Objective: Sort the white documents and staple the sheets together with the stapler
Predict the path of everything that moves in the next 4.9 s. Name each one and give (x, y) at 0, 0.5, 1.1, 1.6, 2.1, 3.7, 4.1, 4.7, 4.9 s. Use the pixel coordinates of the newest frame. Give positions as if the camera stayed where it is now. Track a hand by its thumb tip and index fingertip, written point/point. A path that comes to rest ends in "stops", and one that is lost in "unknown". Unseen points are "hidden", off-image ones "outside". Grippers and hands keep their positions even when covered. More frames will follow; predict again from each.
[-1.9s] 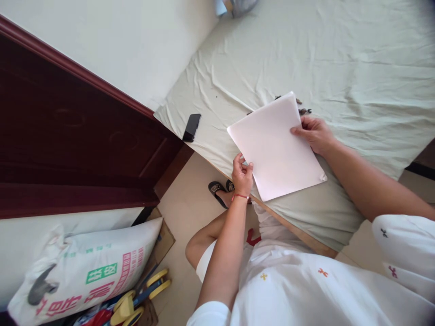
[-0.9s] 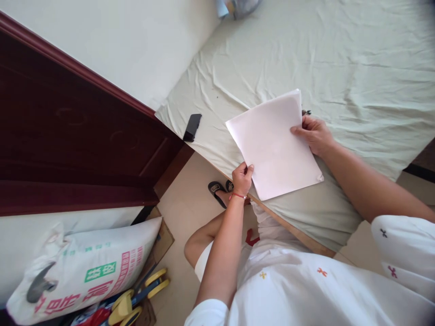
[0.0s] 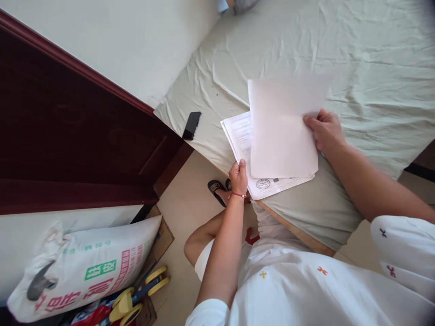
stack of white paper documents: (275, 140) (277, 140) (275, 152) (276, 155) (275, 152) (279, 145) (277, 153) (279, 151) (280, 151)
left hand: (243, 159)/(247, 163) (240, 159)/(245, 159) (247, 160)/(227, 150) (248, 160)/(236, 149) (244, 159)/(240, 155) (241, 160)/(244, 164) (245, 161)/(246, 163) (243, 164)/(245, 160) (246, 166)/(245, 157)
right hand: (301, 117)/(305, 115) (305, 118)/(308, 112) (289, 135)/(292, 129) (288, 133)/(289, 130) (292, 126)/(297, 122) (314, 108)/(314, 105) (293, 126)/(296, 124) (292, 127)/(296, 117) (293, 124)/(300, 126)

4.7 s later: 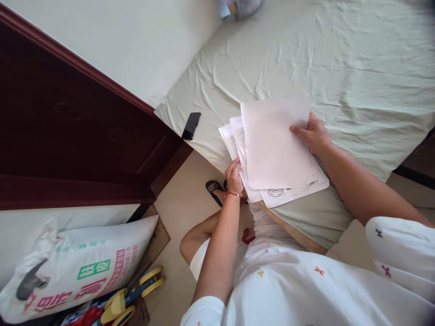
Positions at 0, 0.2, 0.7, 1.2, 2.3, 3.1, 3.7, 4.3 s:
stack of white paper documents: (275, 152) (277, 151) (284, 137) (283, 139) (283, 146) (279, 150) (279, 149) (274, 146)
left hand: (240, 164)/(242, 160) (243, 166)/(243, 158) (244, 162)/(225, 149) (244, 162)/(239, 157) (239, 159)/(241, 161) (240, 160)/(245, 159) (241, 160)/(246, 163) (239, 160)/(243, 165)
right hand: (287, 129)/(292, 119) (289, 126)/(295, 128) (305, 115)/(314, 112) (305, 115)/(311, 110) (297, 122)/(301, 118) (287, 129)/(293, 125) (287, 126)/(292, 126) (287, 125)/(290, 127)

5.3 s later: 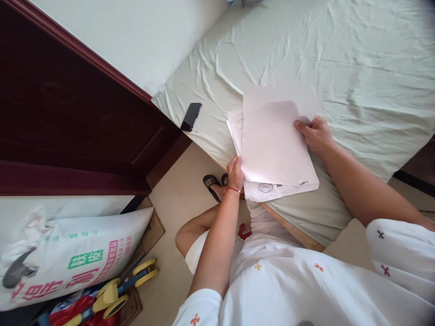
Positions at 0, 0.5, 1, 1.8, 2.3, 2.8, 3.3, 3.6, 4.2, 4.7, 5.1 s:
stack of white paper documents: (277, 143) (276, 143) (275, 142) (276, 148) (273, 152) (276, 160) (281, 179) (277, 184) (278, 196) (275, 189) (271, 184)
left hand: (242, 155)/(246, 160) (240, 155)/(244, 163) (241, 155)/(245, 163) (242, 155)/(247, 159) (240, 155)/(245, 165) (247, 160)/(252, 161) (255, 180)/(263, 183) (253, 184)/(256, 177) (246, 170)/(250, 160) (247, 166)/(251, 159) (241, 163)/(248, 161)
right hand: (293, 122)/(294, 125) (294, 120)/(298, 123) (293, 119)/(296, 122) (290, 125)/(293, 127) (285, 131)/(295, 134) (295, 128)/(297, 114) (265, 137)/(260, 129) (259, 140)/(255, 142) (254, 152)/(250, 154) (252, 149)/(251, 150) (248, 148)/(248, 152)

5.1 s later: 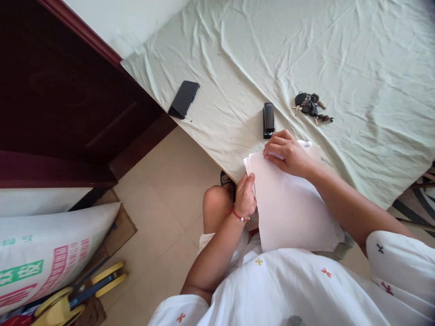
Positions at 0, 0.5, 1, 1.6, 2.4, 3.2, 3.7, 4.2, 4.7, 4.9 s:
right hand: (266, 156)/(263, 159) (266, 153)/(262, 157) (265, 151)/(263, 155) (265, 151)/(263, 153) (259, 154)/(257, 158) (254, 155)/(253, 160) (251, 158)/(248, 162) (247, 162)/(242, 165) (266, 153)/(262, 154) (279, 153)/(270, 149)

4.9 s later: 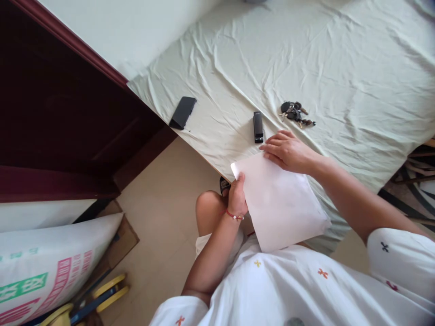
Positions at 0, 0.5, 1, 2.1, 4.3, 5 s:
stack of white paper documents: (279, 197) (270, 186) (279, 178) (277, 157) (280, 165) (285, 174)
left hand: (244, 170)/(252, 168) (230, 168)/(239, 165) (254, 170)/(251, 171) (247, 167)/(240, 160) (226, 158)/(226, 161) (239, 170)/(238, 178)
right hand: (266, 154)/(260, 152) (282, 147)/(278, 129) (295, 157)/(287, 148) (289, 155)/(285, 150) (305, 166)/(306, 162) (329, 162)/(331, 155)

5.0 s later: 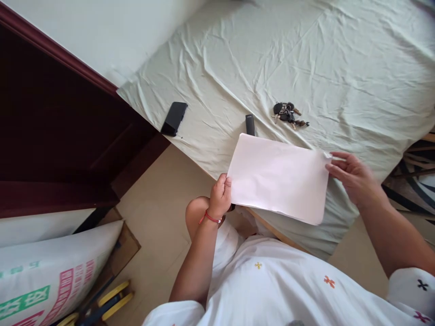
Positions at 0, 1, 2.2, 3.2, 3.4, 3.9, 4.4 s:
stack of white paper documents: (279, 178) (291, 192) (275, 184) (290, 187) (290, 185) stops
left hand: (232, 177)/(232, 184) (246, 165)/(247, 166) (239, 160)/(239, 168) (243, 147)/(240, 141) (244, 145)/(240, 139) (242, 144)/(254, 135) (244, 145)/(256, 140)

